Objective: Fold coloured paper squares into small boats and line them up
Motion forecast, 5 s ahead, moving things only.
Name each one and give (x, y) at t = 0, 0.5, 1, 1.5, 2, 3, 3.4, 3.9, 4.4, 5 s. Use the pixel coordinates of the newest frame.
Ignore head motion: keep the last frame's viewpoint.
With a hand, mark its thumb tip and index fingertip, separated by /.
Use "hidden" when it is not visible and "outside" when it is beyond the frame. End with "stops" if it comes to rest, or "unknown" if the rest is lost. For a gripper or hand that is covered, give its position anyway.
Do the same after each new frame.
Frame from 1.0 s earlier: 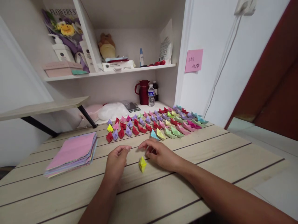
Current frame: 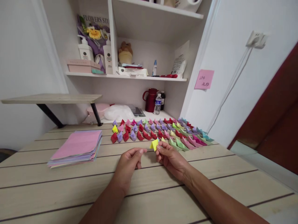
yellow folded paper boat: (155, 145) (148, 150) (148, 153) (148, 152) (158, 189) (155, 153) (156, 159) (141, 147) (148, 150) (149, 152)
left hand: (144, 149)/(146, 151) (140, 146)/(144, 155) (145, 148)/(141, 160) (147, 152)/(144, 159) (144, 148)/(144, 151) (150, 158)/(150, 149) (155, 161)/(153, 159) (144, 150)/(143, 152) (152, 155)/(149, 158) (146, 150)/(149, 153)
right hand: (156, 147)/(158, 149) (152, 149)/(154, 151) (153, 152)/(153, 156) (154, 150)/(153, 153) (154, 151)/(153, 154) (155, 150)/(157, 155) (155, 152)/(157, 158) (153, 150)/(151, 142) (150, 149)/(151, 156) (149, 151)/(147, 152)

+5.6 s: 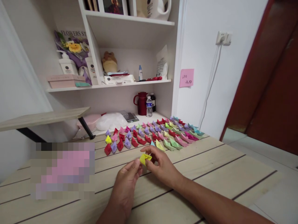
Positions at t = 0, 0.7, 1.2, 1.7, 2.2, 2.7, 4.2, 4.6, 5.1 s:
yellow folded paper boat: (145, 159) (144, 159) (144, 159) (144, 160) (143, 159) (143, 161) (144, 164) stops
left hand: (142, 160)/(143, 163) (142, 161)/(142, 159) (143, 159)/(137, 156) (146, 166)/(142, 160) (145, 167)/(143, 159) (145, 166)/(144, 161) (147, 165)/(143, 163) (146, 166)/(143, 163) (147, 167)/(142, 165)
right hand: (148, 163)/(142, 153) (150, 164)/(142, 155) (147, 162)/(146, 162) (148, 164)/(146, 162) (149, 164)/(146, 162) (149, 163)/(146, 160) (148, 162)/(145, 162) stops

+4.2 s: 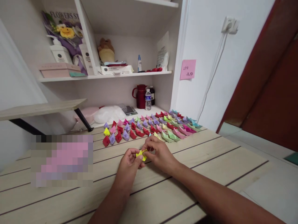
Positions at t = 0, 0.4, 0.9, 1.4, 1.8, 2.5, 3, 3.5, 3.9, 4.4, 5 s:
right hand: (146, 153)/(143, 153) (146, 153)/(144, 154) (149, 154)/(145, 153) (148, 153)/(143, 153) (148, 153)/(144, 148) (148, 152)/(145, 153) (148, 153)/(145, 153) (149, 153)/(144, 150) (149, 153)/(143, 146) (149, 151)/(143, 151) (149, 152)/(142, 152)

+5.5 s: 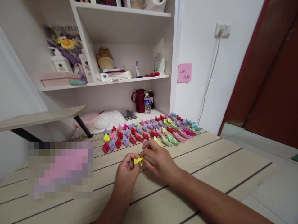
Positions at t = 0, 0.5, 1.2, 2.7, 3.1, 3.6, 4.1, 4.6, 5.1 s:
yellow folded paper boat: (138, 161) (145, 169) (146, 170) (149, 169) (148, 172) (146, 169) (147, 166) (145, 165) (146, 163)
left hand: (143, 163)/(139, 159) (141, 164)/(138, 164) (141, 170)/(144, 167) (143, 173)/(148, 169) (142, 175)/(145, 174) (143, 173)/(143, 173) (144, 170)/(144, 169) stops
right hand: (145, 160)/(140, 158) (149, 165)/(147, 165) (149, 168)/(146, 168) (151, 167)/(148, 167) (151, 169)/(148, 169) (148, 168)/(146, 169) (149, 165)/(148, 165) (147, 164)/(147, 165) (149, 165)/(145, 162)

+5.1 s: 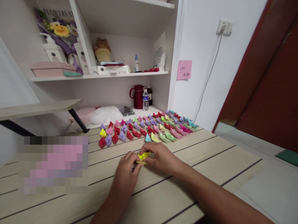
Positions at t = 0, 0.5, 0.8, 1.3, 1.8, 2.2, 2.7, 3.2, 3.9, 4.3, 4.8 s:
yellow folded paper boat: (143, 158) (144, 164) (144, 165) (145, 166) (145, 165) (143, 165) (144, 163) (143, 163) (142, 159) (142, 159) (142, 164)
left hand: (140, 164)/(140, 166) (140, 171)/(141, 170) (140, 171)/(141, 170) (140, 171)/(142, 170) (139, 169)/(142, 169) (141, 170)/(141, 169) (140, 167)/(141, 167) (142, 167)/(142, 168) (143, 162)/(138, 166) (142, 161)/(137, 166) (141, 158)/(140, 159)
right hand: (145, 160)/(141, 157) (148, 155)/(147, 154) (149, 158)/(147, 157) (145, 159)/(144, 164) (149, 163)/(144, 164) (147, 165)/(145, 165) (147, 163)/(146, 163) (145, 162)/(146, 163) (142, 160)/(146, 162) (144, 162)/(145, 160) (145, 163)/(142, 156)

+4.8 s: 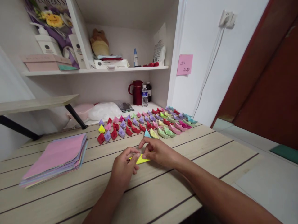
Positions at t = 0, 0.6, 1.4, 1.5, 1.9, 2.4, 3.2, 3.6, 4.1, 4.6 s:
yellow folded paper boat: (141, 159) (141, 168) (142, 168) (142, 168) (140, 168) (141, 168) (150, 216) outside outside (145, 207)
left hand: (140, 154)/(139, 154) (135, 163)/(135, 164) (144, 190)/(143, 169) (144, 189)/(143, 169) (147, 190)/(143, 169) (144, 190)/(143, 170) outside/(149, 223) outside unknown
right hand: (143, 158)/(141, 151) (144, 167)/(142, 162) (146, 165)/(141, 161) (151, 158)/(140, 151) (149, 190)/(141, 169) (149, 191)/(145, 172) outside/(156, 218) outside unknown

